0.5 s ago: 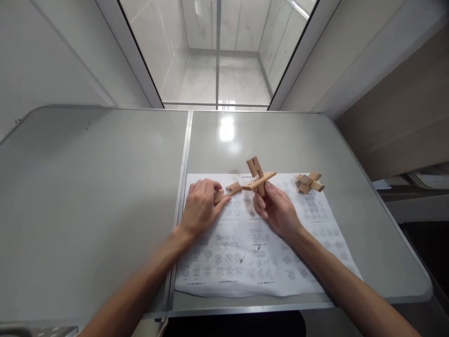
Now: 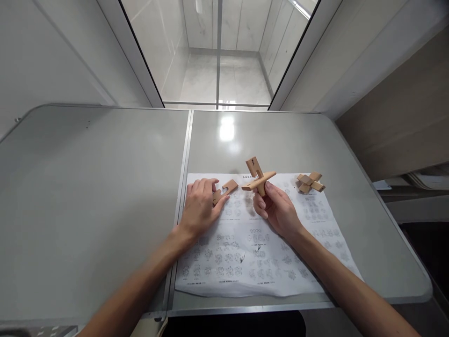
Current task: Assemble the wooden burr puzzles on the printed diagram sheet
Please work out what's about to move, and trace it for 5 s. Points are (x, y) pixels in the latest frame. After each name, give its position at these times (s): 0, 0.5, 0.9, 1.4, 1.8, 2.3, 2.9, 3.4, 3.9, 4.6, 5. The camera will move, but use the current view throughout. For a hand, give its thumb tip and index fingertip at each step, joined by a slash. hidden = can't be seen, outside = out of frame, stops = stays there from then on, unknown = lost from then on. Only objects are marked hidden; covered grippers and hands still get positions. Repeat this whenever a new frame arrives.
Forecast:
flat slotted wooden puzzle piece: (224, 193) (221, 198) (218, 201) (221, 212) (226, 211) (230, 191) (245, 187) (249, 192) (253, 193) (255, 199) (253, 195)
two-piece wooden cross assembly: (259, 181) (257, 181) (256, 182) (256, 182) (258, 182) (258, 181) (256, 179) (253, 183) (250, 187) (249, 193) (246, 196)
left hand: (225, 196)/(219, 186) (228, 199)/(224, 186) (219, 195)/(219, 192) (225, 193)/(215, 204) (226, 190)/(210, 210) (218, 176)/(223, 189) (232, 189)/(238, 188) (234, 194)/(240, 193) (237, 194)/(240, 193) (240, 199)/(239, 201) (238, 195)/(238, 199)
right hand: (265, 182)/(257, 195) (264, 183)/(256, 196) (263, 184)/(255, 196) (263, 183)/(255, 196) (265, 182)/(256, 195) (265, 181)/(257, 194) (261, 185)/(262, 201) (260, 188)/(266, 210) (255, 195)/(253, 209) (254, 204)/(260, 221) (253, 206)/(251, 225)

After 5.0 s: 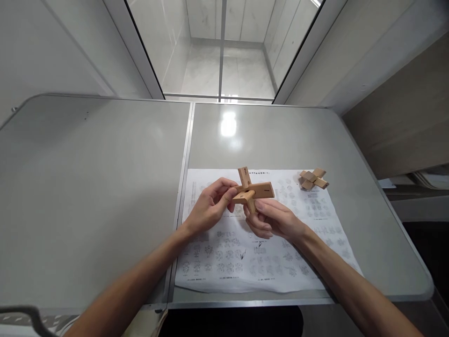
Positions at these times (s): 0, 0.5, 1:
flat slotted wooden puzzle piece: (255, 191) (252, 188) (281, 161)
two-piece wooden cross assembly: (248, 192) (246, 191) (277, 160)
left hand: (240, 190)/(239, 194) (237, 185)/(238, 190) (232, 183)/(235, 184)
right hand: (255, 202)/(252, 221) (255, 201)/(252, 218) (278, 171)/(272, 182)

